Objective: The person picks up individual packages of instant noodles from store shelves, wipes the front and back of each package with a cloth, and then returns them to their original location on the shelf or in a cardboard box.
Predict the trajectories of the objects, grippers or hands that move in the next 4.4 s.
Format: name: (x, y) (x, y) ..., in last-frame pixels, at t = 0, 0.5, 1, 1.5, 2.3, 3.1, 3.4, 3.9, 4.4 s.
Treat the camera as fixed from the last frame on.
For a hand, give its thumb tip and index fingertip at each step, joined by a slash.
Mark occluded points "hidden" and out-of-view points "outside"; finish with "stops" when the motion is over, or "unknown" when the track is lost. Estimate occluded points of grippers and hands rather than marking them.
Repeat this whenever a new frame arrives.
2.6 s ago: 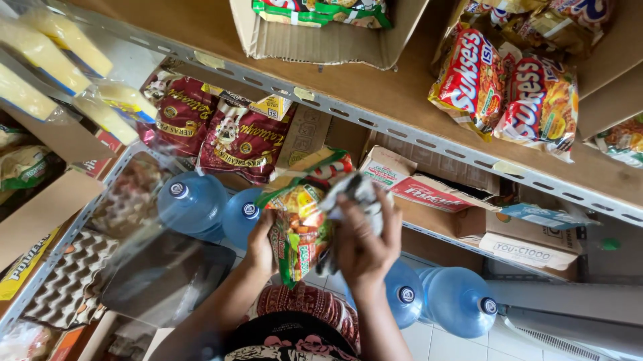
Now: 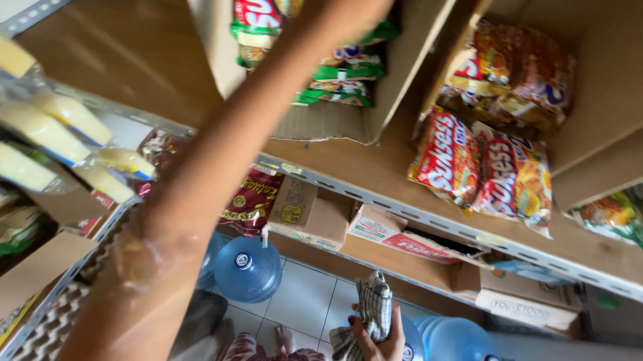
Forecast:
checkered wiping cloth: (370, 311) (248, 264) (139, 299) (199, 275) (64, 281) (110, 239) (55, 298) (17, 290) (41, 291)
green Sukses's noodle packet: (20, 231) (20, 231) (20, 231) (33, 236) (98, 248) (59, 263) (115, 243) (101, 246) (105, 270)
left hand: (418, 10)/(391, 11) (166, 302)/(158, 275) (14, 303)/outside (25, 247)/(25, 221) (69, 296)/(100, 284) (3, 295)/(50, 262) (92, 305)/(112, 286) (99, 310)/(103, 283) (82, 317)/(102, 298)
right hand: (354, 322)/(374, 295) (239, 280)/(243, 250) (131, 315)/(129, 273) (187, 290)/(198, 260) (88, 284)/(44, 283) (114, 252)/(97, 229) (73, 300)/(35, 290) (36, 285)/(6, 275) (50, 290)/(22, 276)

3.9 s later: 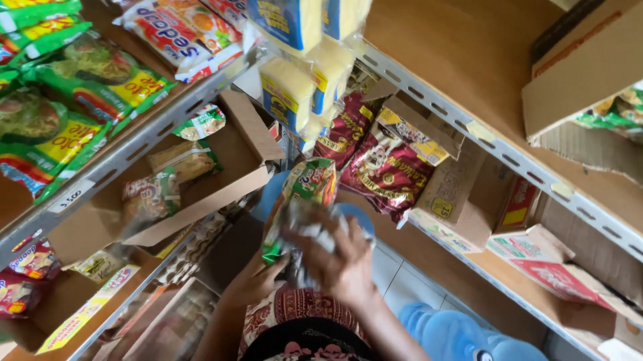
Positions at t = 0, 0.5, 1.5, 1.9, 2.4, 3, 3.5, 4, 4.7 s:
checkered wiping cloth: (303, 236) (314, 242) (378, 249) (384, 261) (349, 289) (474, 257) (535, 287) (589, 297) (548, 332)
green Sukses's noodle packet: (304, 196) (307, 221) (294, 249) (316, 238) (361, 238) (410, 279) (481, 289) (519, 300) (476, 260)
left hand: (292, 254)/(293, 229) (283, 256)/(291, 242) (258, 279)/(261, 256) (267, 231)/(283, 233) (330, 219)/(364, 228) (393, 269)/(412, 254) (471, 282)/(462, 244) (506, 294)/(498, 253) (438, 250)/(478, 259)
right hand: (313, 236)/(302, 221) (315, 242)/(305, 223) (359, 237)/(364, 214) (374, 242)/(382, 232) (342, 316)/(344, 300) (457, 276)/(468, 254) (504, 298)/(517, 281) (559, 306)/(577, 291) (531, 336)/(549, 322)

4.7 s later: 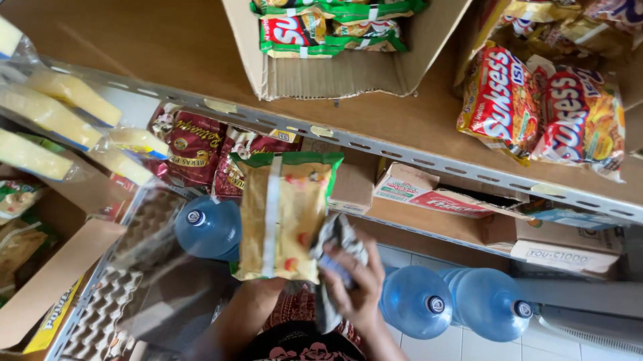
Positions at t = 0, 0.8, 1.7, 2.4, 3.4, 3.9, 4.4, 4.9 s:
checkered wiping cloth: (337, 256) (379, 224) (341, 230) (362, 286) (342, 237) (369, 226) (353, 217) (375, 258)
green Sukses's noodle packet: (281, 216) (300, 243) (298, 221) (358, 196) (333, 191) (310, 195) (332, 190) (318, 197)
left hand: (253, 222)/(287, 213) (249, 239)/(294, 223) (268, 220)/(301, 210) (317, 240)/(290, 180) (305, 227)/(295, 190) (294, 223)/(280, 192) (309, 230)/(295, 195) (269, 222)/(291, 195)
right hand: (326, 268)/(330, 247) (370, 243)/(367, 221) (330, 247)/(330, 221) (399, 247)/(377, 229) (346, 249)/(334, 225) (362, 238)/(361, 211) (346, 233)/(337, 211) (373, 252)/(383, 215)

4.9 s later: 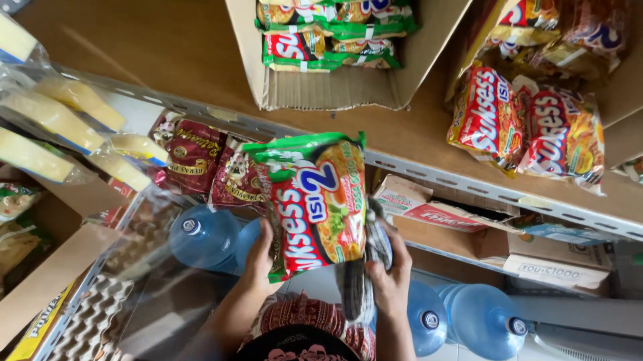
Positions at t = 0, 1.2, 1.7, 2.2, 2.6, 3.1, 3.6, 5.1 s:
checkered wiping cloth: (367, 263) (385, 257) (373, 259) (376, 267) (329, 259) (185, 304) (137, 327) (81, 307)
green Sukses's noodle packet: (313, 204) hidden outside outside outside hidden hidden hidden
green Sukses's noodle packet: hidden hidden hidden hidden outside outside outside (148, 265)
right hand: (365, 257)/(376, 221) (374, 265)/(392, 241) (360, 268)/(376, 242) (364, 270)/(379, 246) (325, 255)/(330, 226) (182, 307)/(166, 284) (130, 327)/(116, 305) (83, 325)/(67, 314)

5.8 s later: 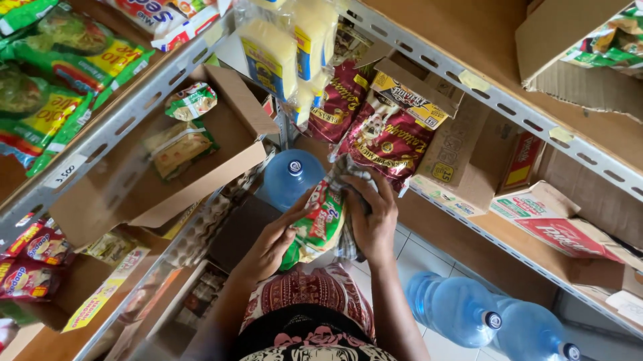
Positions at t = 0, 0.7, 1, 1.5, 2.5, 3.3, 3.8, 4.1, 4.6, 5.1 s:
checkered wiping cloth: (354, 201) (353, 228) (352, 214) (342, 222) (340, 195) (328, 213) (357, 206) (300, 232) (299, 236) (345, 207)
green Sukses's noodle packet: (316, 223) (299, 209) (296, 209) (281, 211) (298, 185) (284, 175) (310, 201) (296, 184) (283, 180) (305, 210)
left hand: (292, 230)/(312, 210) (258, 207)/(281, 199) (242, 208)/(263, 186) (263, 219)/(272, 203) (277, 200)/(291, 185) (271, 208)/(271, 189) (285, 204)/(313, 196) (276, 197)/(304, 195) (267, 199)/(292, 192) (284, 207)/(301, 189)
right hand: (349, 196)/(346, 179) (348, 192)/(344, 170) (343, 190)/(349, 168) (338, 223)/(336, 202) (339, 202)/(338, 185) (307, 236)/(333, 199) (345, 222)/(343, 195) (306, 250)/(294, 238) (304, 250)/(289, 244) (339, 225)/(339, 203)

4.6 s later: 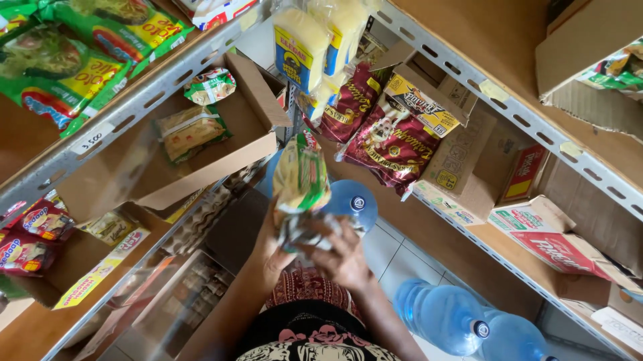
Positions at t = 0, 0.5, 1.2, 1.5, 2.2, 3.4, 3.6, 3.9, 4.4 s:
checkered wiping cloth: (311, 233) (360, 208) (332, 197) (341, 222) (348, 218) (331, 233) (348, 240) (364, 293) (522, 279)
green Sukses's noodle packet: (301, 175) (321, 208) (296, 203) (306, 209) (302, 228) (321, 198) (314, 198) (364, 232) (500, 239)
left hand: (283, 193)/(308, 189) (300, 202)/(317, 188) (283, 213)/(302, 185) (279, 202)/(299, 177) (296, 223)/(313, 194) (292, 197)/(325, 197) (287, 193)/(320, 187) (337, 206)/(362, 204) (501, 260)/(494, 197)
right hand: (315, 247)/(302, 239) (353, 226)/(355, 204) (323, 223)/(324, 199) (322, 234)/(320, 223) (342, 219)/(333, 194) (326, 250)/(315, 227) (339, 261)/(338, 235) (384, 274)/(393, 246) (502, 291)/(520, 263)

